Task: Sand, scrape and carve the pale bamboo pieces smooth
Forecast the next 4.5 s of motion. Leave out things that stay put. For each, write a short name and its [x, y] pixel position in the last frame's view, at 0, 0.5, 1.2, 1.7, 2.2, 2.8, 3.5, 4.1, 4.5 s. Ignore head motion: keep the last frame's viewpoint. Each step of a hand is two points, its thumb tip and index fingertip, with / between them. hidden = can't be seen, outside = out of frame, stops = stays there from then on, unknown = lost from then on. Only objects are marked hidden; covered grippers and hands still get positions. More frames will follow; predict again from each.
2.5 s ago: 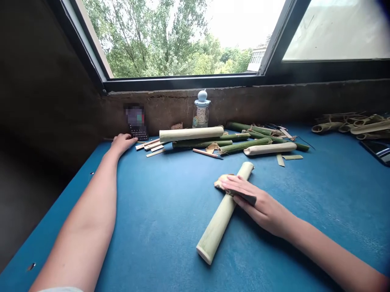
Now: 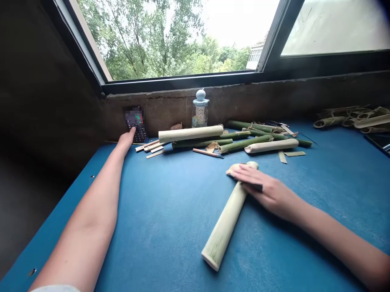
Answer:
pale green bamboo piece: [229, 216] [230, 217] [228, 215] [233, 220] [226, 216] [222, 237] [200, 268] [193, 243] [200, 240]
folded sandpaper sheet: [242, 175] [232, 194] [242, 175] [240, 182] [225, 201] [243, 178] [210, 251] [228, 195] [220, 213]
left hand: [135, 126]/[136, 135] [140, 139]/[137, 135] [137, 140]/[136, 137] [136, 139]/[135, 138] [135, 140]/[135, 138] [137, 138]/[136, 137] [139, 135]/[137, 136] [142, 139]/[136, 134] [140, 135]/[137, 135]
right hand: [242, 191]/[227, 177] [239, 204]/[222, 190] [241, 195]/[227, 177] [244, 197]/[230, 185] [239, 207]/[222, 197] [241, 191]/[228, 180] [218, 285]/[193, 259] [231, 205]/[215, 193] [224, 235]/[204, 219]

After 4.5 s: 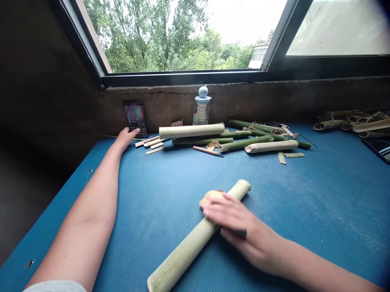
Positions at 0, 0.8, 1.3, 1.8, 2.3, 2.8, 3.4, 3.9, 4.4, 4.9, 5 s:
pale green bamboo piece: [199, 236] [199, 238] [199, 234] [197, 230] [208, 223] [211, 217] [212, 212] [213, 216] [217, 217] stops
folded sandpaper sheet: [219, 210] [215, 230] [224, 204] [233, 187] [231, 191] [240, 178] [238, 176] [227, 192] [234, 187] stops
left hand: [140, 130]/[136, 130] [139, 130]/[137, 130] [138, 133]/[137, 130] [133, 127]/[135, 131] [137, 138]/[136, 131] [137, 136]/[136, 131] [136, 131]/[136, 132] [136, 129]/[135, 133] [141, 137]/[135, 131] stops
right hand: [223, 232]/[203, 216] [223, 246]/[201, 221] [228, 220]/[210, 201] [232, 201]/[218, 184] [237, 196]/[222, 182] [241, 186]/[229, 174] [234, 192]/[221, 178] [232, 204]/[215, 190] [235, 199]/[219, 186] stops

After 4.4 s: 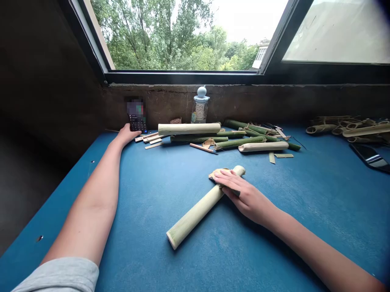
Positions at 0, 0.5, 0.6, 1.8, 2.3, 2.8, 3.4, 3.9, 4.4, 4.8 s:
folded sandpaper sheet: [222, 181] [223, 181] [223, 181] [222, 189] [230, 177] [232, 173] [233, 173] [232, 174] [219, 193] [222, 187]
right hand: [222, 191]/[209, 180] [224, 190]/[212, 179] [223, 191]/[210, 181] [224, 199]/[210, 187] [225, 192]/[213, 180] [230, 184]/[220, 174] [231, 184]/[218, 174] [229, 185]/[218, 175] [223, 198]/[210, 186] [221, 201]/[208, 188]

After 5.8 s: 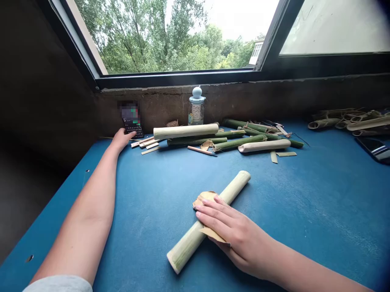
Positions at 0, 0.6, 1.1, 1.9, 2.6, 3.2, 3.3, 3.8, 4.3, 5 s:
pale green bamboo piece: [208, 221] [203, 216] [205, 216] [205, 218] [205, 218] [203, 216] [204, 216] [202, 213] [203, 215] [204, 215]
folded sandpaper sheet: [209, 216] [214, 196] [209, 208] [212, 206] [212, 207] [210, 204] [216, 195] [216, 189] [221, 187] [230, 177]
left hand: [136, 133]/[131, 131] [128, 129]/[130, 132] [140, 137]/[129, 130] unknown
right hand: [217, 227]/[198, 211] [216, 210]/[201, 192] [217, 214]/[200, 198] [218, 219]/[201, 200] [217, 219]/[200, 202] [217, 211]/[202, 194] [217, 208]/[203, 192] [218, 202]/[205, 187] [225, 198]/[210, 184] [228, 191]/[216, 178]

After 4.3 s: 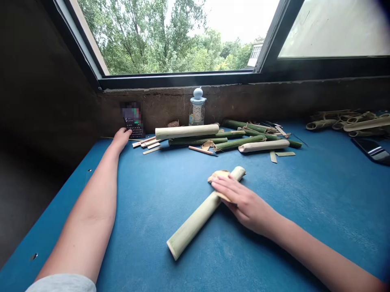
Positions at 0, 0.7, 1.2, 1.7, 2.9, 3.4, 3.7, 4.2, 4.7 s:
pale green bamboo piece: [205, 212] [206, 212] [206, 214] [206, 216] [208, 214] [208, 212] [207, 212] [215, 197] [214, 198]
folded sandpaper sheet: [222, 185] [231, 175] [229, 180] [224, 185] [225, 183] [231, 177] [219, 187] [239, 165] [241, 165]
right hand: [226, 196]/[212, 182] [229, 189]/[217, 176] [230, 189]/[216, 177] [227, 198]/[213, 189] [228, 194]/[215, 187] [232, 183]/[220, 176] [225, 193]/[212, 185] [236, 176]/[226, 167] [233, 179]/[223, 168]

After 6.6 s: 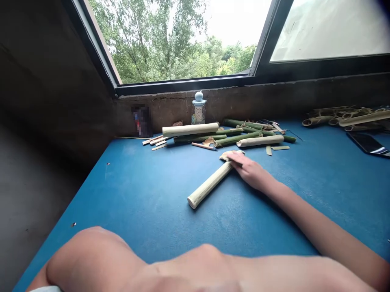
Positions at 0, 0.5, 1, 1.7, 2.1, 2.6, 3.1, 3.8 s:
pale green bamboo piece: [214, 180] [221, 174] [224, 172] [221, 170] [227, 175] [236, 178] [248, 185] [248, 185]
folded sandpaper sheet: [232, 158] [231, 158] [237, 155] [236, 151] [230, 165] [236, 162] [281, 139] [241, 179]
pale cream bamboo piece: [190, 129] [190, 129] [190, 129] [190, 129] [190, 129] [192, 126] [235, 229] [214, 192]
right hand: [232, 163]/[225, 156] [232, 163]/[222, 158] [234, 161]/[225, 154] [238, 162]/[222, 155] [237, 170]/[220, 165] [240, 166]/[228, 164] [290, 128]/[278, 128] [237, 164]/[234, 161]

